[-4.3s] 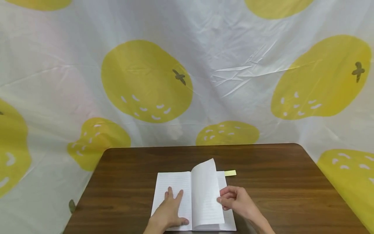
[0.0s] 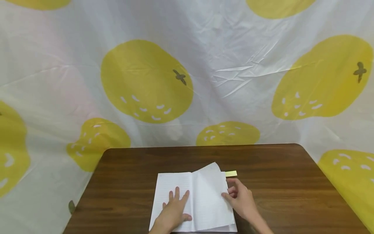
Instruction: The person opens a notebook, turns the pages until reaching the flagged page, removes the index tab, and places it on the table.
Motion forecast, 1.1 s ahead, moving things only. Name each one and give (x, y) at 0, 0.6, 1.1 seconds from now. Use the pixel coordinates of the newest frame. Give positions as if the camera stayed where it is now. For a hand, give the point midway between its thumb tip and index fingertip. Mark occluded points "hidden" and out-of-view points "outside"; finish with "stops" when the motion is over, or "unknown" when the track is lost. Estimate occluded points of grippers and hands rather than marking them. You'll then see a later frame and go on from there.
left hand: (192, 199) (190, 196) (186, 181)
right hand: (224, 185) (217, 187) (200, 186)

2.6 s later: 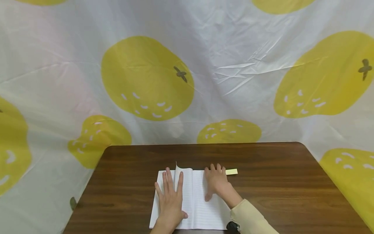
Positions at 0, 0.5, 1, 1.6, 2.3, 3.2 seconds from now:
left hand: (188, 190) (192, 195) (193, 199) (194, 196) (192, 197) (189, 184)
right hand: (207, 181) (206, 182) (207, 182) (210, 182) (222, 182) (213, 186)

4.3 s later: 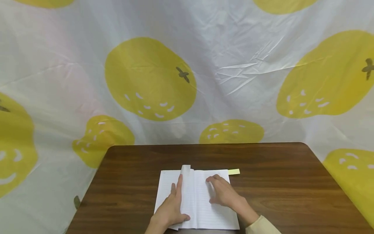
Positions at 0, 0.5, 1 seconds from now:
left hand: (188, 191) (191, 193) (196, 197)

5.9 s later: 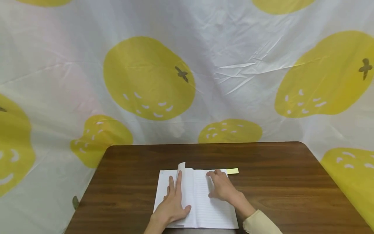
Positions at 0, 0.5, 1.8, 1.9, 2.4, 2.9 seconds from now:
left hand: (187, 185) (186, 190) (192, 195) stops
right hand: (208, 181) (210, 179) (211, 179) (211, 179) (212, 183) (217, 186)

